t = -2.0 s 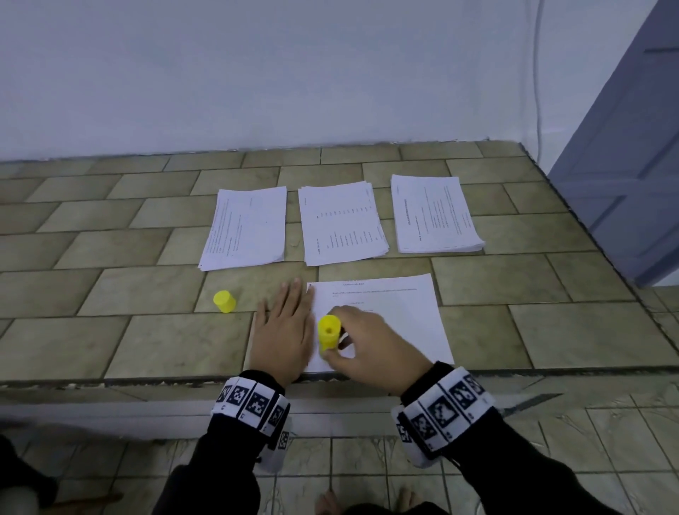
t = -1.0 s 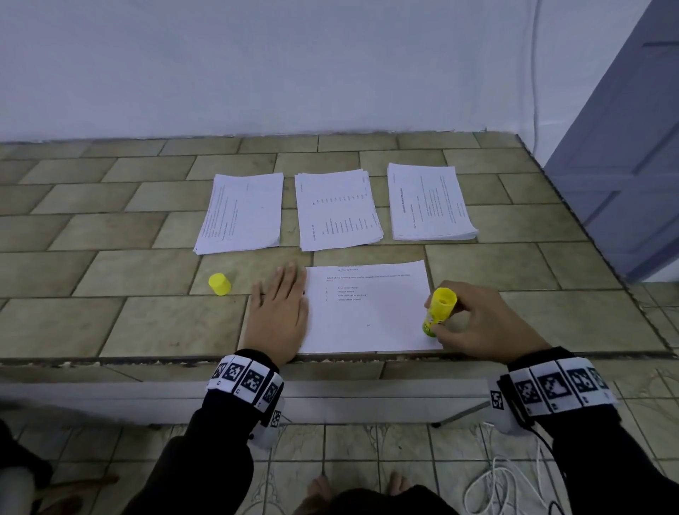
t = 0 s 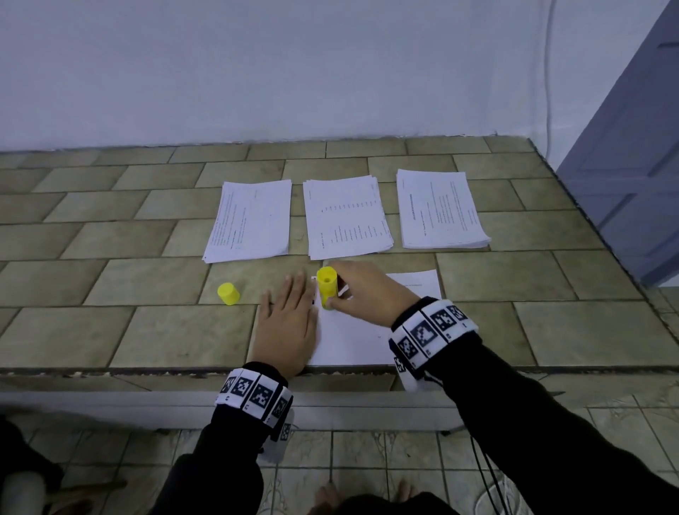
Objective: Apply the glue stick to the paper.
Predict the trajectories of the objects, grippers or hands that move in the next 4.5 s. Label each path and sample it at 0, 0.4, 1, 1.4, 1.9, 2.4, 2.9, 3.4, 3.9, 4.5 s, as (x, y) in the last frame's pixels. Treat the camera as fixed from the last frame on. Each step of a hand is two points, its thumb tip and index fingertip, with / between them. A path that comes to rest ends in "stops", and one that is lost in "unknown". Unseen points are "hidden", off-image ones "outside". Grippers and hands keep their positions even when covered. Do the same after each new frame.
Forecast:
yellow glue stick: (328, 287) (351, 272) (376, 323) (370, 265) (415, 298) (420, 291) (436, 260) (467, 266) (472, 244) (475, 236)
left hand: (313, 308)/(313, 280) (329, 309)/(313, 276) (339, 323)/(311, 276) (339, 323)/(311, 276) (332, 323)/(305, 277) (346, 326)/(305, 279) (344, 325)/(304, 277) (343, 324)/(304, 276) (341, 322)/(303, 276) (334, 314)/(309, 275)
right hand: (324, 297)/(328, 286) (346, 285)/(355, 274) (372, 337)/(370, 325) (367, 284)/(372, 274) (407, 317)/(403, 301) (415, 311)/(410, 298) (426, 273)/(431, 244) (458, 273)/(466, 259) (466, 253)/(487, 242) (413, 223)/(414, 214)

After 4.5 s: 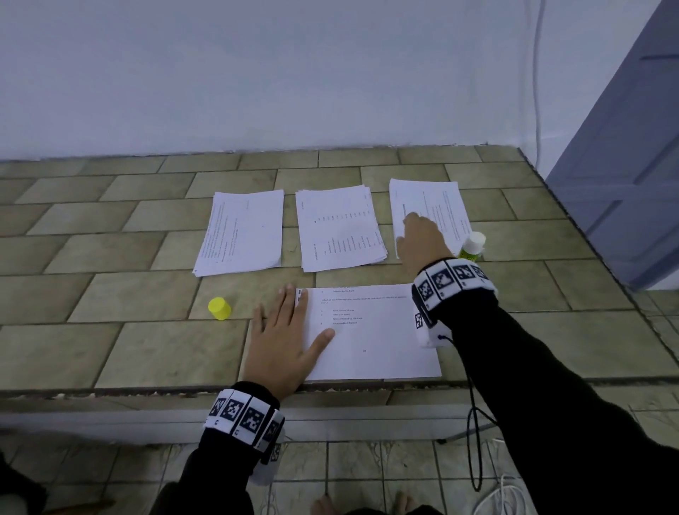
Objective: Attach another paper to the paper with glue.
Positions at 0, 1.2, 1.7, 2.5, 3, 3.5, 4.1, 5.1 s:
white printed sheet with bold heading: (431, 209) (427, 209) (405, 203) (347, 301) (360, 319) (362, 328) stops
left hand: (328, 329)/(302, 288) (308, 318)/(300, 285) (311, 317)/(302, 286) (295, 312)/(291, 277) (304, 313)/(314, 304) (315, 334)/(318, 310) (319, 340)/(320, 317) (318, 343)/(318, 319)
right hand: (407, 234)/(407, 225) (412, 238)/(424, 228) (412, 225)/(420, 224) (387, 324)/(379, 304) (413, 324)/(409, 302) (415, 338)/(410, 312) (425, 351)/(418, 318) (425, 352)/(417, 321)

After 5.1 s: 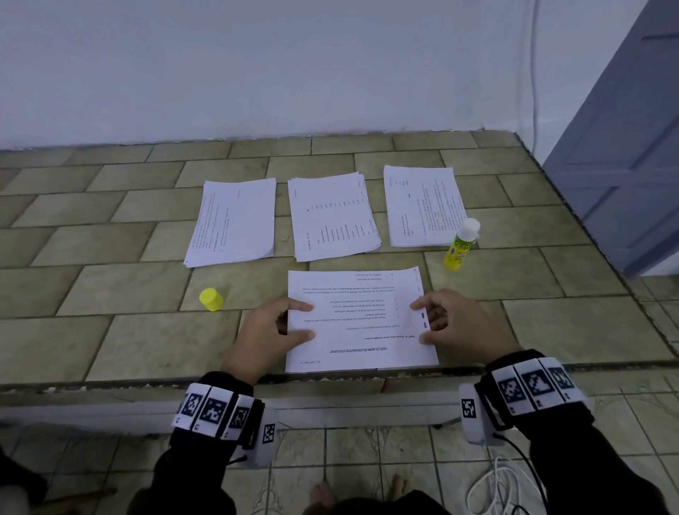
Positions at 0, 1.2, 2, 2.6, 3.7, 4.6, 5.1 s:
white printed sheet with bold heading: (359, 320) (357, 321) (357, 321) (357, 321) (359, 320) (352, 227) (333, 215)
left hand: (312, 333)/(311, 309) (317, 315)/(307, 287) (317, 314)/(305, 284) (318, 314)/(314, 285) (326, 315)/(306, 286) (326, 314)/(287, 271) (327, 313)/(302, 277)
right hand: (419, 340)/(411, 309) (387, 307)/(400, 272) (390, 311)/(405, 278) (346, 322)/(353, 286) (408, 289)/(397, 271) (417, 208)/(411, 207) (373, 226)/(371, 222)

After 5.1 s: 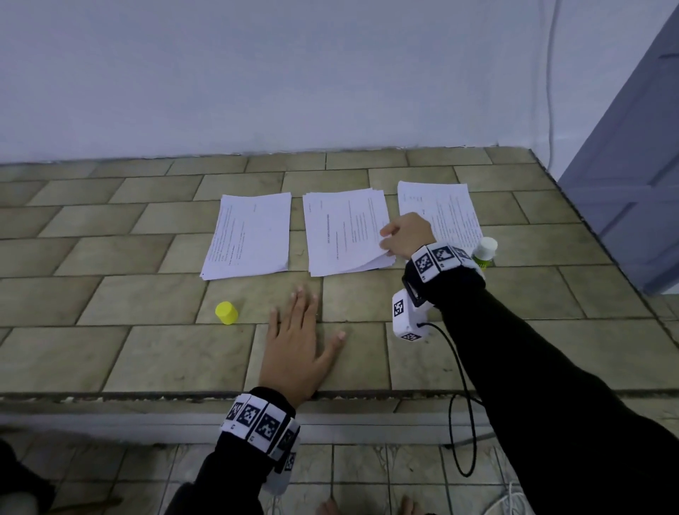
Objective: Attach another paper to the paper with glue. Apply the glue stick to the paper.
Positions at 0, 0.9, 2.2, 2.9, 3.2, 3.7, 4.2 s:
yellow glue stick: (483, 255) hidden (475, 266) (470, 273) (456, 273) (376, 287) (322, 281)
white sheet with printed paragraphs: (249, 235) (249, 235) (261, 190) (384, 330) (387, 337) (382, 345) (382, 345)
left hand: (341, 330)/(316, 292) (324, 291)/(306, 261) (256, 202)/(245, 221) (336, 371)/(361, 331) (335, 350)/(336, 307) (341, 339)/(314, 291) (342, 339)/(313, 290)
right hand: (387, 242)/(385, 238) (442, 234)/(474, 198) (458, 261)/(472, 253) (460, 273)/(467, 254) (442, 276)/(446, 254) (361, 283)/(373, 250) (318, 287)/(319, 260)

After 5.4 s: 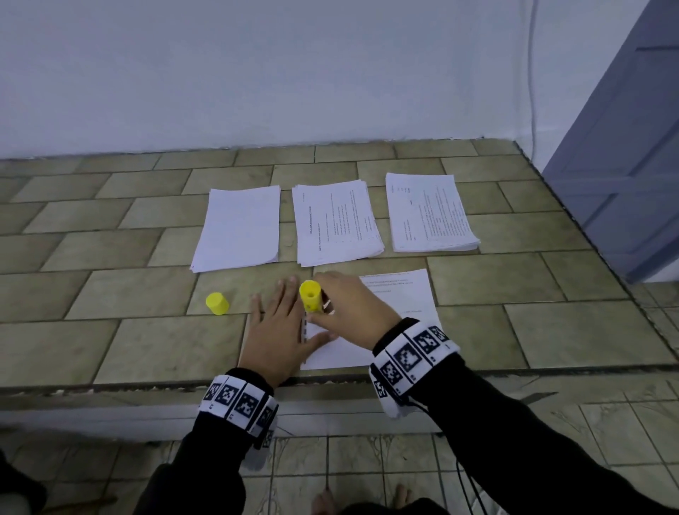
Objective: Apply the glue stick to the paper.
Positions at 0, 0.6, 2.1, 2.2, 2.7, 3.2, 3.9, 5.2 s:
yellow glue stick: (312, 298) (419, 284) (436, 313) (400, 316) (313, 321) (334, 269) (376, 329) (415, 316)
left hand: (332, 332)/(308, 283) (331, 328)/(307, 282) (307, 314)/(308, 284) (307, 315)/(308, 284) (308, 319)/(308, 289) (317, 315)/(310, 286) (330, 328)/(307, 282) (329, 329)/(298, 283)
right hand: (307, 313)/(308, 297) (410, 292)/(422, 294) (426, 327)/(427, 320) (387, 331)/(386, 317) (310, 332)/(310, 319) (332, 282)/(337, 272) (371, 343)/(364, 328) (411, 332)/(400, 315)

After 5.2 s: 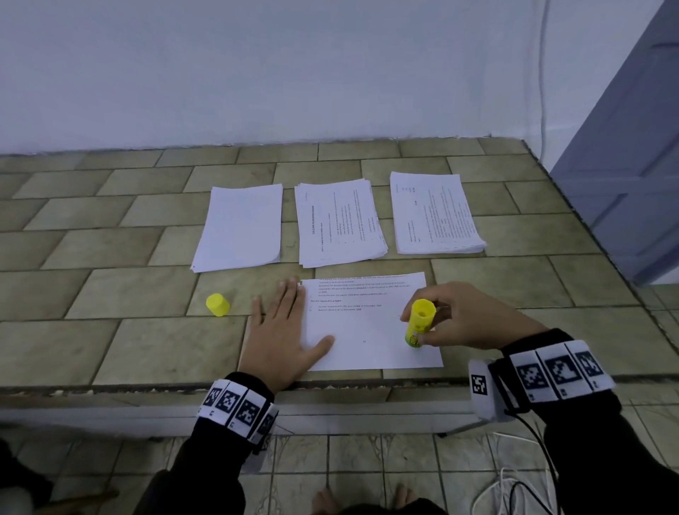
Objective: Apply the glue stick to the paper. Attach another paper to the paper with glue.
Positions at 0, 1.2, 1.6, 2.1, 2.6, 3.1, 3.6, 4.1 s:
yellow glue stick: (419, 322) (465, 263) (479, 257) (484, 251) stops
white densely printed sheet: (435, 212) (435, 212) (435, 212) (435, 212) (431, 207) (398, 194) (348, 293) (361, 289)
left hand: (330, 333)/(300, 284) (330, 334)/(300, 284) (329, 333)/(299, 283) (325, 330)/(300, 284) (318, 326)/(295, 280) (314, 320)/(294, 278) (270, 277)/(281, 267) (295, 307)/(306, 278)
right hand: (414, 338)/(403, 320) (460, 274)/(468, 258) (468, 267)/(494, 252) (419, 213)/(422, 197) (409, 244)/(418, 236) (406, 211)/(410, 203) (396, 301)/(384, 282) (426, 308)/(413, 291)

